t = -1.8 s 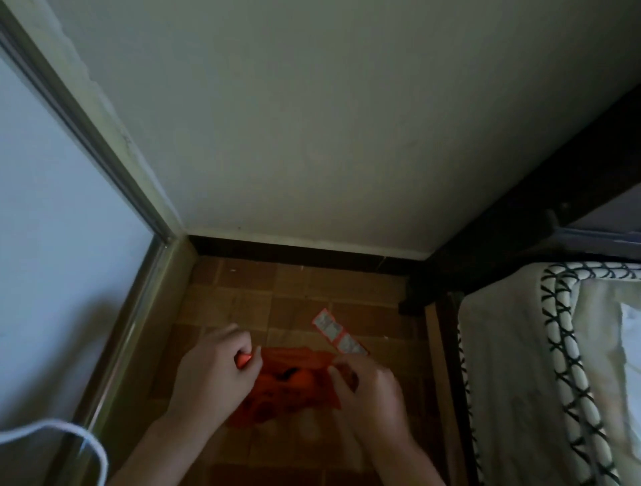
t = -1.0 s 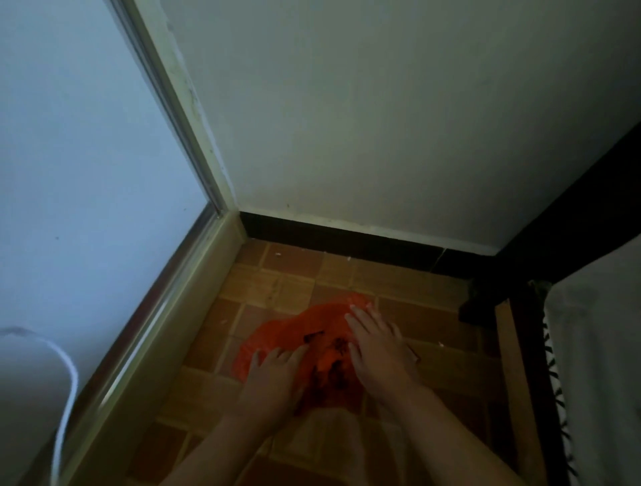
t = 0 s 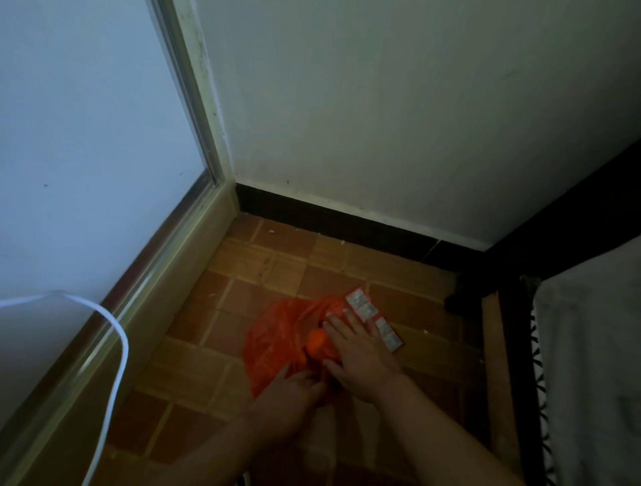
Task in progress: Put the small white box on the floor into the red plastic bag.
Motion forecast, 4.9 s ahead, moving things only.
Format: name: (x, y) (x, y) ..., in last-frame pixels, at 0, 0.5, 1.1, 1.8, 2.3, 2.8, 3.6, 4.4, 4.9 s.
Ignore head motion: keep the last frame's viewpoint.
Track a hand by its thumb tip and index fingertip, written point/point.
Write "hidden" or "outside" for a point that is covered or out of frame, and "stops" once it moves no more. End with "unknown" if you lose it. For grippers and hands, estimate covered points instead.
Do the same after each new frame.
red plastic bag with oranges: (294, 341) (307, 343) (302, 350) (301, 347) (290, 349) (279, 350) (290, 348) (281, 339) (276, 340)
left hand: (313, 405)/(328, 381) (311, 407)/(318, 375) (282, 358)/(251, 308) (303, 367)/(281, 317) (255, 351)/(263, 330) (241, 332)/(227, 319) (253, 351)/(268, 328) (306, 364)/(315, 350) (309, 361)/(316, 353)
right hand: (323, 356)/(324, 316) (331, 358)/(353, 318) (343, 381)/(351, 328) (328, 364)/(343, 325) (319, 351)/(325, 313) (310, 392)/(314, 377) (320, 347)/(322, 321) (374, 345)/(383, 323) (385, 343)/(389, 342)

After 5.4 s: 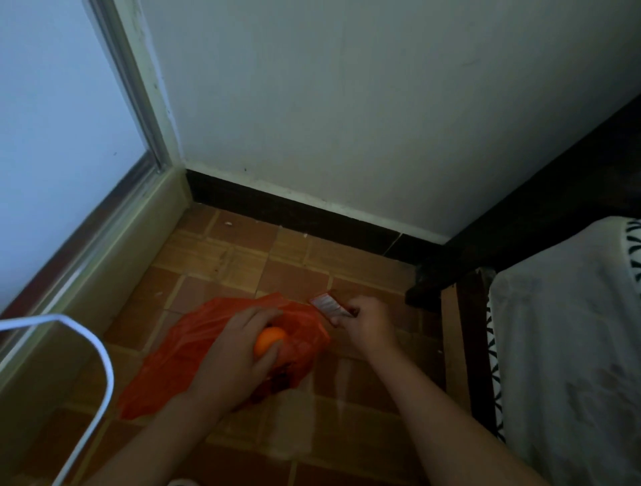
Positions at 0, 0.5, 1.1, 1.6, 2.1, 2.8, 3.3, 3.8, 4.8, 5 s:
red plastic bag with oranges: (225, 343) (208, 350) (241, 352) (235, 344) (241, 348) (245, 337) (277, 245) hidden hidden hidden
red and white sachet strip: (332, 308) (275, 319) (260, 329) (229, 324) (221, 321) (214, 322) (234, 231) hidden hidden hidden
left hand: (280, 342)/(284, 313) (267, 325)/(266, 318) (199, 357)/(185, 315) (185, 329)/(183, 318) (200, 347)/(207, 317) (195, 293)/(194, 303) (200, 177)/(200, 179) unknown
right hand: (335, 320)/(340, 316) (282, 328)/(289, 317) (278, 327)/(270, 325) (256, 335)/(251, 332) (281, 335)/(283, 312) (309, 265)/(306, 272) (388, 181)/(380, 196) unknown

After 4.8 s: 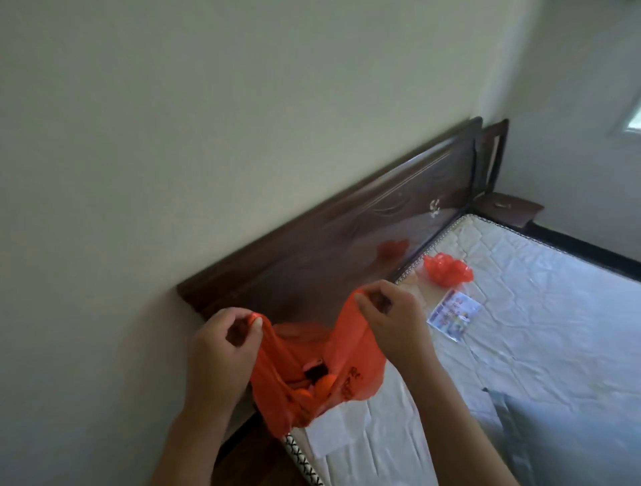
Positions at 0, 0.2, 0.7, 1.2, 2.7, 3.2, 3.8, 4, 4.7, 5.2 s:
red plastic bag with oranges: (314, 371) (361, 347) (430, 320) outside hidden hidden hidden hidden hidden hidden
left hand: (257, 323)/(257, 320) (309, 290)/(310, 289) (411, 255)/(411, 254) (538, 396)/(544, 398) unknown
right hand: (359, 297)/(357, 297) (414, 286)/(413, 286) (536, 318)/(531, 318) outside unknown

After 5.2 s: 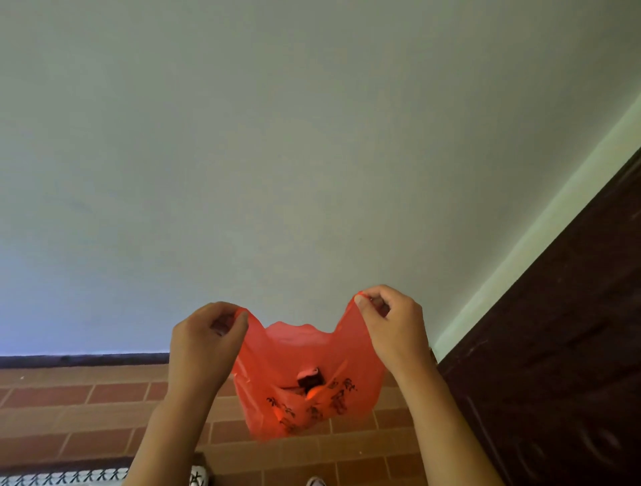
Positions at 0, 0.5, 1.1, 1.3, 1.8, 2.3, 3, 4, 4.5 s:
red plastic bag with oranges: (307, 378) (297, 283) (233, 252) (219, 251) (127, 211) (8, 229) outside outside outside
left hand: (244, 319)/(247, 320) (240, 242)/(242, 242) (190, 234)/(192, 234) (165, 218)/(168, 217) (71, 198)/(74, 194) outside outside outside outside
right hand: (360, 296)/(358, 303) (322, 220)/(322, 224) (256, 212)/(257, 215) (230, 201)/(233, 203) (149, 177)/(151, 178) (20, 182)/(22, 183) outside outside outside

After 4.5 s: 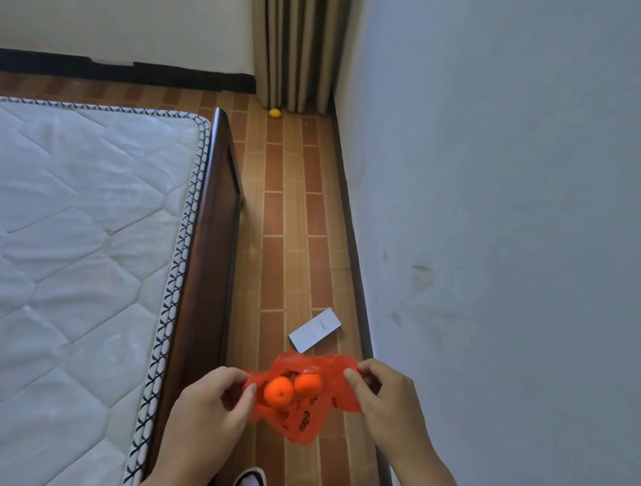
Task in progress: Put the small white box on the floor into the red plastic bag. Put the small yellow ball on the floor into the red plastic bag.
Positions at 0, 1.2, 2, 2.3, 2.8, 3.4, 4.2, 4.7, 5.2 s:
red plastic bag with oranges: (301, 394) (288, 397) (291, 395) (295, 396) (288, 398) (294, 399) (297, 386) (295, 388) (295, 395)
left hand: (252, 396)/(253, 395) (280, 386)/(284, 375) (279, 410)/(250, 391) (282, 386)/(263, 367) (288, 409)/(275, 374) (274, 399)/(274, 370) (282, 403)/(268, 366) (284, 404)/(267, 365) (287, 403)/(273, 372)
right hand: (347, 369)/(348, 378) (295, 387)/(296, 365) (321, 375)/(329, 350) (323, 361)/(320, 347) (296, 415)/(291, 390) (314, 395)/(310, 382) (322, 377)/(330, 357) (317, 390)/(308, 352) (311, 391)/(315, 356)

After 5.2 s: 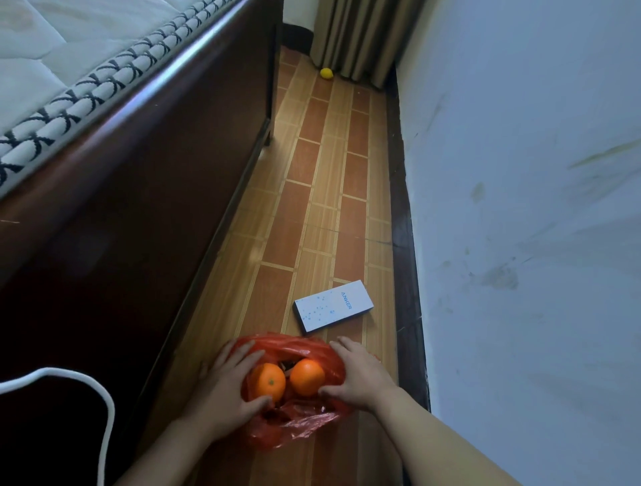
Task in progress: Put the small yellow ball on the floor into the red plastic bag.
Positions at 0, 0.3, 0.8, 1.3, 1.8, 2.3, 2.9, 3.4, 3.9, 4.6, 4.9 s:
red plastic bag with oranges: (290, 389) (294, 388) (294, 382) (297, 384) (282, 400) (288, 385) (295, 378) (292, 366) (302, 356) (302, 356) (287, 373)
small white box: (334, 306) (334, 306) (331, 306) (352, 314) (284, 374) (252, 388) (256, 391) (269, 397) (291, 385) (283, 370) (281, 378)
left hand: (275, 396)/(262, 342) (276, 372)/(266, 329) (277, 408)/(277, 361) (259, 411)/(273, 397) (227, 360)/(236, 355) (226, 362)/(237, 360) (241, 344)/(246, 331) (248, 307)/(262, 300) (261, 296)/(271, 285) (241, 293)/(247, 280) (257, 293)/(260, 288)
right hand: (318, 387)/(331, 336) (331, 333)/(331, 312) (336, 317)/(330, 284) (358, 341)/(366, 302) (302, 391)/(291, 338) (286, 366)/(286, 338) (356, 343)/(361, 342) (352, 313)/(341, 317) (375, 282)/(361, 277) (373, 287)/(364, 286) (352, 298)/(347, 297)

